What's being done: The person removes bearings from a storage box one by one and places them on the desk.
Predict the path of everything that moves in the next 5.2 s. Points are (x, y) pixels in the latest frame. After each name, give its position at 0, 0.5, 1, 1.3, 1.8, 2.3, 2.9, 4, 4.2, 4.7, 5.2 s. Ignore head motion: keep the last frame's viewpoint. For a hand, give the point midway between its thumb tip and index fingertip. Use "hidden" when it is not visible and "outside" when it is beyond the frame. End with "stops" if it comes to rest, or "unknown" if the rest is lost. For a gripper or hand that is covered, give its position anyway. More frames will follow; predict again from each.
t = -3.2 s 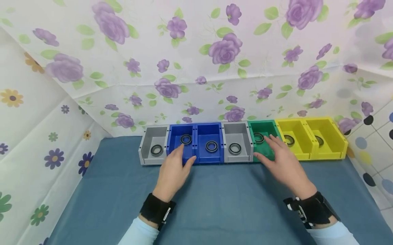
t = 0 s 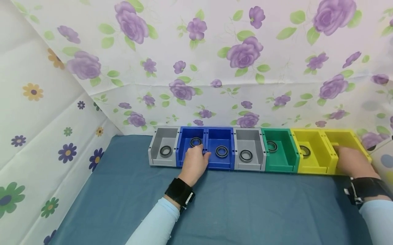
black and silver ring bearing: hidden hidden (338, 149) (345, 145) (350, 146) (325, 159) (307, 180) (304, 184) stops

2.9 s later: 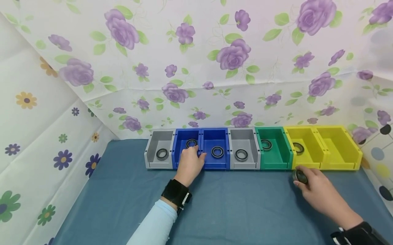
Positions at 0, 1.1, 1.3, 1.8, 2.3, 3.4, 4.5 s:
right hand: (290, 173) (288, 179) (288, 180) (288, 180) (290, 163) (290, 143) (286, 149)

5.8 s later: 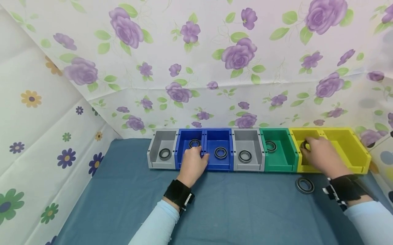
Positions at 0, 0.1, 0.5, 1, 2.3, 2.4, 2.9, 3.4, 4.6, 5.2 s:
black and silver ring bearing: (306, 146) (308, 143) (309, 142) (290, 154) (282, 181) (282, 181) (283, 182) stops
right hand: (298, 147) (299, 145) (297, 141) (279, 153) (271, 180) (271, 180) (273, 180) (274, 180) (273, 143) (264, 143)

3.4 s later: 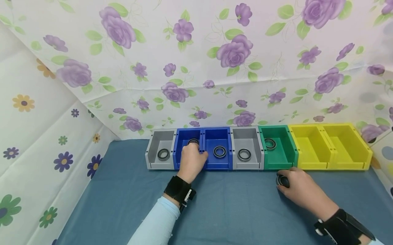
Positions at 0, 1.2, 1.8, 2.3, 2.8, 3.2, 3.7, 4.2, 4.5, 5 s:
black and silver ring bearing: (270, 144) (270, 144) (270, 144) hidden hidden hidden hidden (270, 153) (272, 148) (279, 139)
right hand: (273, 179) (272, 142) (263, 141) (263, 142) (262, 142) (263, 144) (265, 151) (265, 155) (265, 150) (269, 139)

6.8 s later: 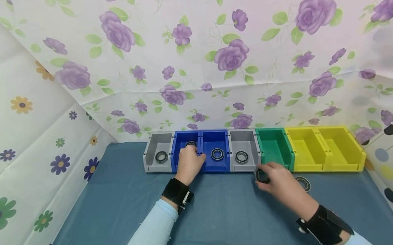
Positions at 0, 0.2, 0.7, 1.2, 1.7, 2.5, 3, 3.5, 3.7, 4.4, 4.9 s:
right hand: (253, 174) (253, 177) (251, 180) (252, 181) (252, 181) (247, 172) (236, 154) (231, 148) (230, 148) (230, 150) (232, 154)

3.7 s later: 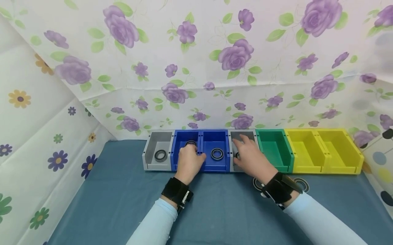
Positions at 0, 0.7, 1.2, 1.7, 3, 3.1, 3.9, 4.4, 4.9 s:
black and silver ring bearing: (239, 157) hidden hidden hidden (239, 152) (239, 151) (244, 149) (244, 158) (243, 170)
right hand: (230, 148) (231, 150) (232, 154) (234, 157) (233, 154) (233, 152) (236, 148) (236, 156) (235, 168)

